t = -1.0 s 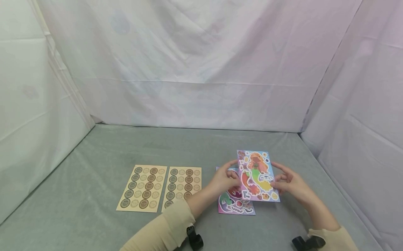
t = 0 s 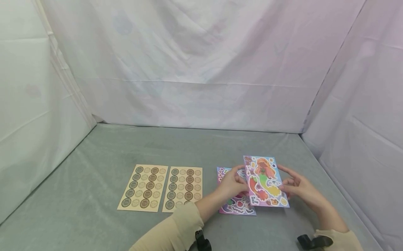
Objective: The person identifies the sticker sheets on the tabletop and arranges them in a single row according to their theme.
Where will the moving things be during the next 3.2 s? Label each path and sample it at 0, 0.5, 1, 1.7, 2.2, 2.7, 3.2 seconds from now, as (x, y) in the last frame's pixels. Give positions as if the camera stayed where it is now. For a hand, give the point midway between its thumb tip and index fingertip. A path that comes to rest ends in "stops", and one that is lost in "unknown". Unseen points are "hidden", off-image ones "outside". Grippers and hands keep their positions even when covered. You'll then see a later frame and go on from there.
orange-haired mermaid sticker sheet: (266, 181) (267, 184) (270, 185) (271, 188) (271, 190) stops
left hand: (250, 178) (251, 181) (253, 183) (254, 186) stops
right hand: (281, 178) (283, 180) (285, 182) (285, 185) (286, 187) stops

